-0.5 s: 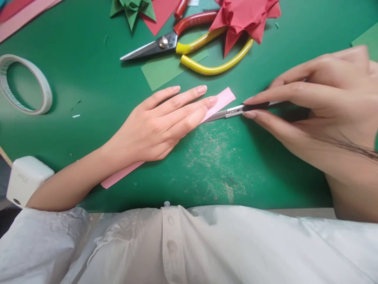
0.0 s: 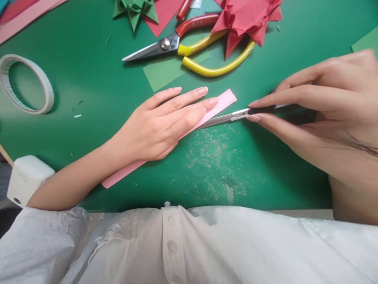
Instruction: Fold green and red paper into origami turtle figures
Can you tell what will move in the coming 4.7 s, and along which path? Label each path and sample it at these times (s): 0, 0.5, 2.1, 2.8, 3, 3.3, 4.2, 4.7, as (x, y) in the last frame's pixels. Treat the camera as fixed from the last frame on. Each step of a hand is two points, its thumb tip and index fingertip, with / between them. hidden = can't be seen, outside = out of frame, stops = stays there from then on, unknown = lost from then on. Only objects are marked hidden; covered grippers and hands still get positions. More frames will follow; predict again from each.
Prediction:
pink paper strip: (169, 139) (171, 138) (183, 133) (183, 133) (184, 132) (185, 130) (187, 128) (201, 119)
silver and black craft knife: (249, 112) (249, 108) (246, 112) (242, 114) (241, 112) (238, 114) (235, 120) (244, 113)
left hand: (186, 126)/(216, 112) (184, 127)/(218, 110) (193, 125)/(204, 124) (193, 124)/(208, 122) (190, 131)/(205, 119) (190, 131)/(210, 121) (186, 138)/(219, 115) (194, 132)/(217, 119)
right hand: (242, 118)/(250, 98) (238, 117)/(247, 95) (236, 116)/(245, 101) (238, 120)/(242, 107) (238, 119)/(242, 105) (238, 117)/(241, 102) (229, 126)/(229, 109) (237, 117)/(242, 104)

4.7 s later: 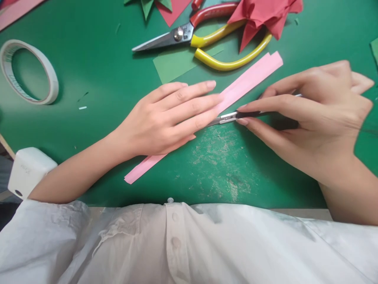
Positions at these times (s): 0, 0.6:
pink paper strip: (204, 118) (210, 114)
left hand: (197, 130)/(219, 119) (186, 140)/(214, 116)

